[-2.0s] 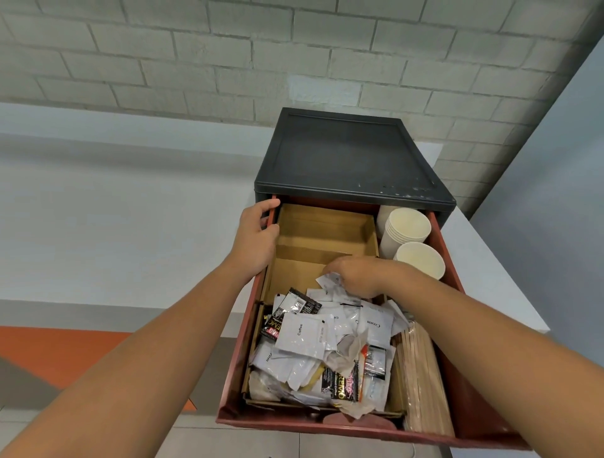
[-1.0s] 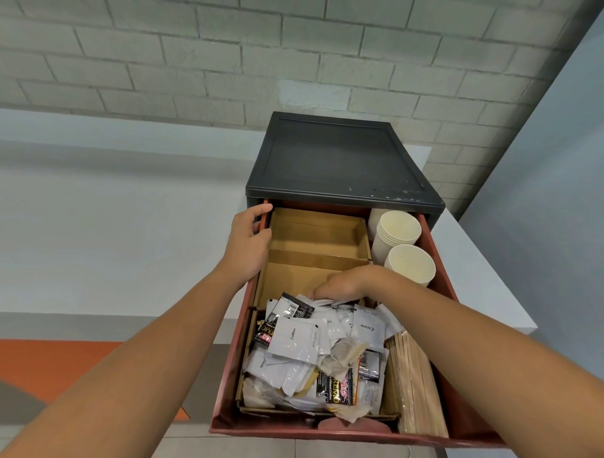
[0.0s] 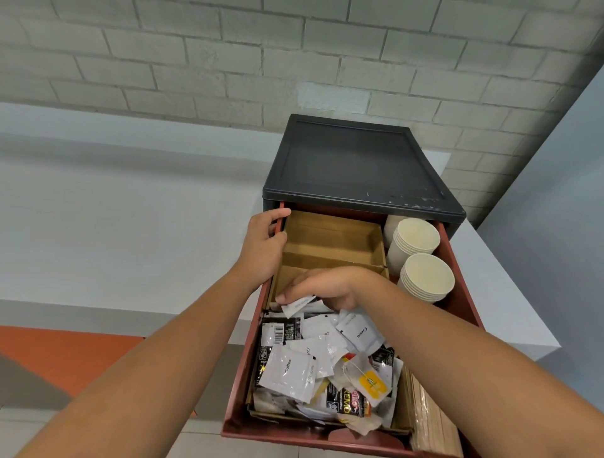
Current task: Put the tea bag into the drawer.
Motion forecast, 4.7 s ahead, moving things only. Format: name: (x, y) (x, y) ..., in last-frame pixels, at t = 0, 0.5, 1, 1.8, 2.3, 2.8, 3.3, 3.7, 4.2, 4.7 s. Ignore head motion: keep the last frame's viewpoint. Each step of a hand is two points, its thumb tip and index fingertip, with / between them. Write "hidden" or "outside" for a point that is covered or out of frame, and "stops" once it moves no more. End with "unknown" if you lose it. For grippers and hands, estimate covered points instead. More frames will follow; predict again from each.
small bunch of white sachets: hidden hidden hidden hidden hidden (315, 304) (315, 304) (301, 295) (293, 294) (345, 329)
right hand: (277, 303)/(278, 309) (295, 309)/(278, 296) (302, 362)/(294, 328) (375, 342)/(362, 329) (363, 316)/(350, 293) (354, 368)/(341, 327) (333, 284)/(340, 281) (299, 272)/(312, 278) (286, 295)/(280, 283) (338, 329)/(321, 310)

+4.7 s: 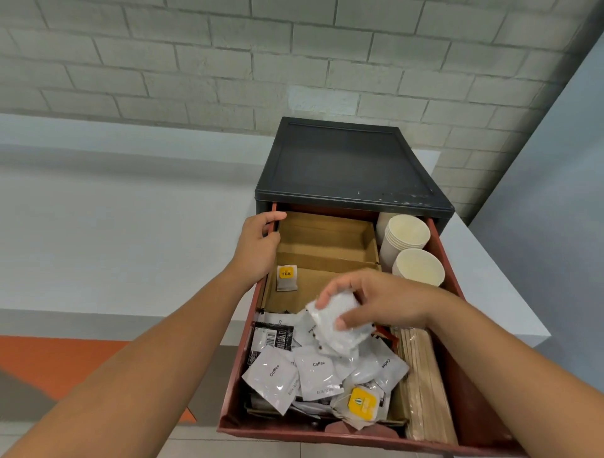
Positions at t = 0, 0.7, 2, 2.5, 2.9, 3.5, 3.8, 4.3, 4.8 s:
tea bag with yellow TEA tag: (287, 277) (287, 277) (283, 272) (296, 258) (279, 324) (291, 330) stops
large bunch of white sachets: hidden hidden hidden hidden hidden (330, 347) (337, 349) (344, 347) (333, 340)
small bunch of white sachets: (338, 323) (343, 343) (343, 343) (343, 343) hidden hidden hidden hidden hidden
white sugar sachet: hidden hidden (284, 294) (308, 289) (310, 360) (325, 365) stops
left hand: (274, 231)/(287, 213) (275, 231)/(287, 213) (274, 234)/(286, 214) (273, 232)/(286, 213) (274, 231)/(285, 212) (332, 254)/(343, 237) (353, 316)/(363, 296) (353, 310)/(357, 289) (326, 330)/(321, 326)
right hand: (332, 324)/(314, 306) (347, 307)/(334, 288) (283, 286)/(284, 281) (295, 275)/(298, 272) (287, 339)/(282, 317) (364, 364)/(354, 306) (364, 381)/(360, 318) (386, 341)/(376, 319) (347, 334)/(351, 295)

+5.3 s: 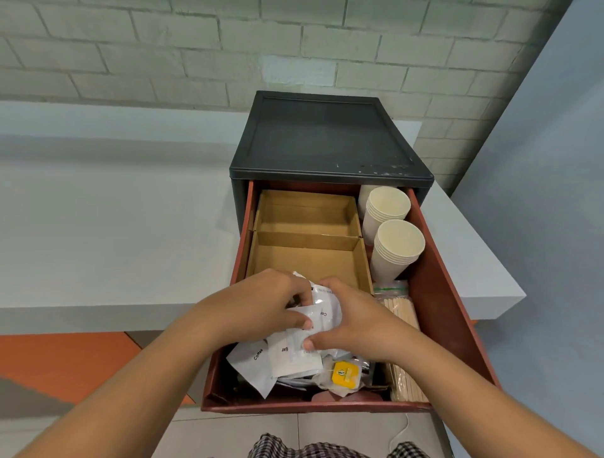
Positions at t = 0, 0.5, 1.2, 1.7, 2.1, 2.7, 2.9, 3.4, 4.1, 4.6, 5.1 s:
large bunch of white sachets: (307, 326) (314, 319) (340, 290) (342, 281) (331, 258) (299, 235) (293, 234) (272, 216) (299, 244) (297, 245) (268, 217)
orange creamer sachet: hidden hidden hidden (341, 323) (317, 307) (290, 283) (286, 279) (265, 262) (287, 284) (287, 276) (259, 254)
white sugar sachet: hidden hidden hidden hidden hidden hidden hidden (258, 204) (289, 223) (306, 204) (331, 202)
white coffee sachet: hidden hidden hidden hidden hidden (315, 244) (317, 232) (343, 222) hidden hidden (317, 274)
left hand: (315, 323)/(307, 314) (305, 340)/(324, 281) (307, 328)/(327, 274) (321, 295)/(330, 253) (339, 248)/(357, 248) (307, 228)/(321, 230) (302, 230)/(308, 224) (269, 214)/(271, 205) (309, 241)/(317, 230) (308, 234)/(313, 215) (270, 210)/(269, 191)
right hand: (299, 342)/(307, 283) (315, 335)/(312, 303) (351, 294)/(344, 266) (356, 281)/(349, 252) (336, 259)/(335, 228) (306, 246)/(318, 215) (319, 230)/(311, 210) (347, 224)/(345, 207) (283, 220)/(286, 209) (314, 188)/(308, 185) (330, 199)/(342, 189)

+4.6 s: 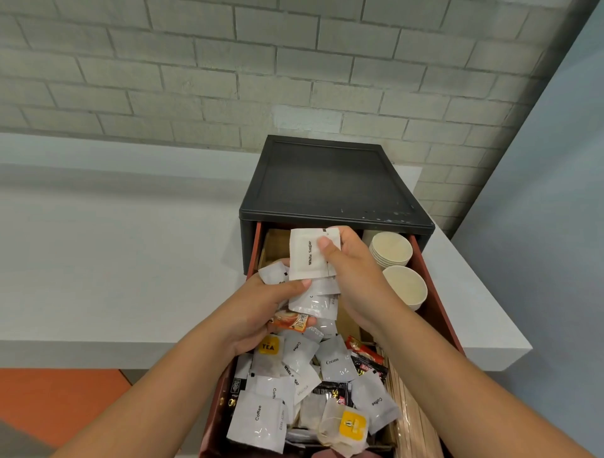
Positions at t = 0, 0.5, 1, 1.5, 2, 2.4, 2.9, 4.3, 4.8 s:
large bunch of white sachets: (302, 291) (275, 261) (269, 259) (280, 264) (272, 256) (286, 267) (281, 264) (289, 271) (273, 255)
orange creamer sachet: (291, 322) (263, 298) (257, 296) (277, 298) (265, 291) (280, 304) (274, 300) (283, 305) (269, 289)
white sugar sachet: (312, 252) (335, 248) (322, 264) stops
white sugar sachet: hidden hidden hidden hidden hidden hidden (298, 265) (315, 265) (345, 245)
white coffee sachet: hidden (283, 252) (277, 249) (296, 261) (336, 258) (344, 320) stops
white coffee sachet: hidden hidden hidden hidden (283, 264) (303, 277) (336, 261) (320, 321) (320, 321)
left hand: (313, 282)/(318, 261) (276, 255)/(277, 236) (270, 253)/(269, 233) (293, 260)/(289, 237) (278, 261)/(271, 234) (294, 271)/(289, 240) (283, 259)/(280, 237) (296, 266)/(294, 242) (274, 254)/(271, 229)
right hand: (320, 236)/(315, 232) (335, 245)/(346, 234) (325, 268)/(356, 243) (296, 247)/(300, 235) (340, 254)/(337, 253) (314, 270)/(321, 249) (335, 263)/(346, 256) (314, 265)/(313, 241) (349, 246)/(349, 236)

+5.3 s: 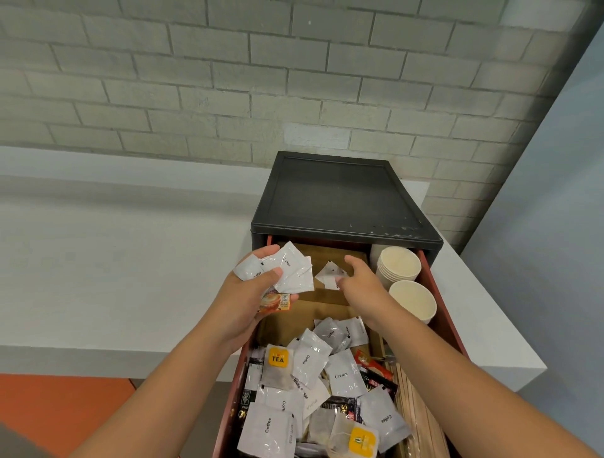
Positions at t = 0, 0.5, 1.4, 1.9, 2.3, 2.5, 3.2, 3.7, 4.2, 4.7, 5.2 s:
large bunch of white sachets: (280, 268) (292, 280) (296, 280) (287, 270) (281, 266) (281, 265) (296, 265) (310, 278) (308, 271) (316, 261) (340, 328)
orange creamer sachet: (274, 302) (288, 311) (293, 315) (286, 304) (281, 298) (281, 298) (299, 298) (308, 318) (302, 313) (298, 300) (290, 291)
white cream sachet: hidden hidden (321, 286) (333, 275) (348, 262) (355, 246) (376, 224) stops
white coffee sachet: (288, 263) (315, 263) (352, 335) (352, 335) (352, 335) (352, 335) (352, 335) (352, 335) (352, 335) (352, 335) hidden
left hand: (282, 268)/(278, 244) (303, 278)/(297, 251) (309, 285)/(305, 255) (294, 277)/(289, 255) (286, 270)/(279, 257) (286, 270)/(281, 257) (306, 270)/(303, 257) (332, 295)/(330, 283) (325, 289)/(324, 278) (307, 288)/(317, 265) (298, 284)/(287, 243)
right hand: (336, 277)/(341, 252) (313, 257)/(318, 247) (315, 280)/(324, 243) (337, 264)/(345, 245) (354, 250)/(352, 247) (360, 244)/(367, 230) (316, 241)/(312, 233) (302, 269)/(296, 261) (300, 278)/(292, 247) (320, 252)/(304, 236) (340, 321)/(323, 295)

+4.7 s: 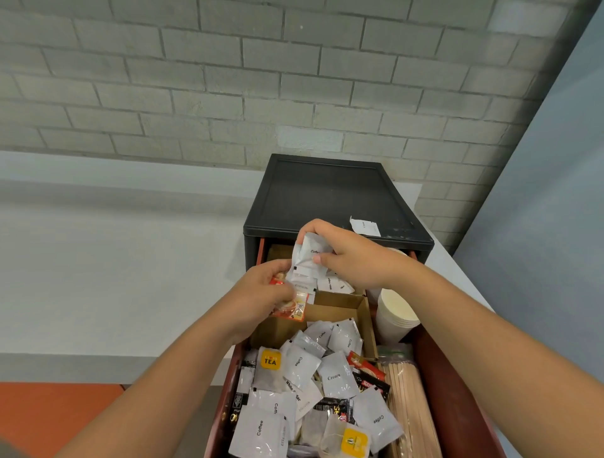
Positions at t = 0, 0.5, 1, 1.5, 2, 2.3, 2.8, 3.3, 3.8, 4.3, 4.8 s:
tea bag with yellow TEA tag: (269, 368) (269, 368) (269, 368) (269, 368) (269, 368) (269, 368) (269, 368) (269, 368) (268, 377) (301, 312) (297, 263)
large bunch of white sachets: (308, 263) (333, 330) (337, 333) stops
orange creamer sachet: (290, 302) (282, 293) (302, 286) (322, 276) (329, 289) (344, 261) (351, 211) (346, 217) stops
white cream sachet: hidden (296, 277) (277, 276) (290, 277) (301, 275) (320, 242) (332, 206) (325, 217) stops
left hand: (299, 290)/(309, 267) (290, 286)/(279, 245) (304, 278)/(292, 249) (285, 272)/(290, 257) (299, 269)/(299, 263) (312, 241)/(311, 235) (326, 208)/(332, 205) (305, 267)/(312, 270) (273, 343)/(283, 342) (282, 286)/(290, 274) (262, 268)/(261, 240)
right hand: (311, 254)/(296, 239) (333, 322)/(316, 297) (294, 290)/(304, 265) (317, 280)/(321, 254) (322, 284)/(314, 266) (340, 254)/(336, 237) (351, 207)/(355, 192) (337, 244)/(333, 241) (286, 360)/(284, 351) (301, 308)/(300, 304) (300, 259)/(301, 256)

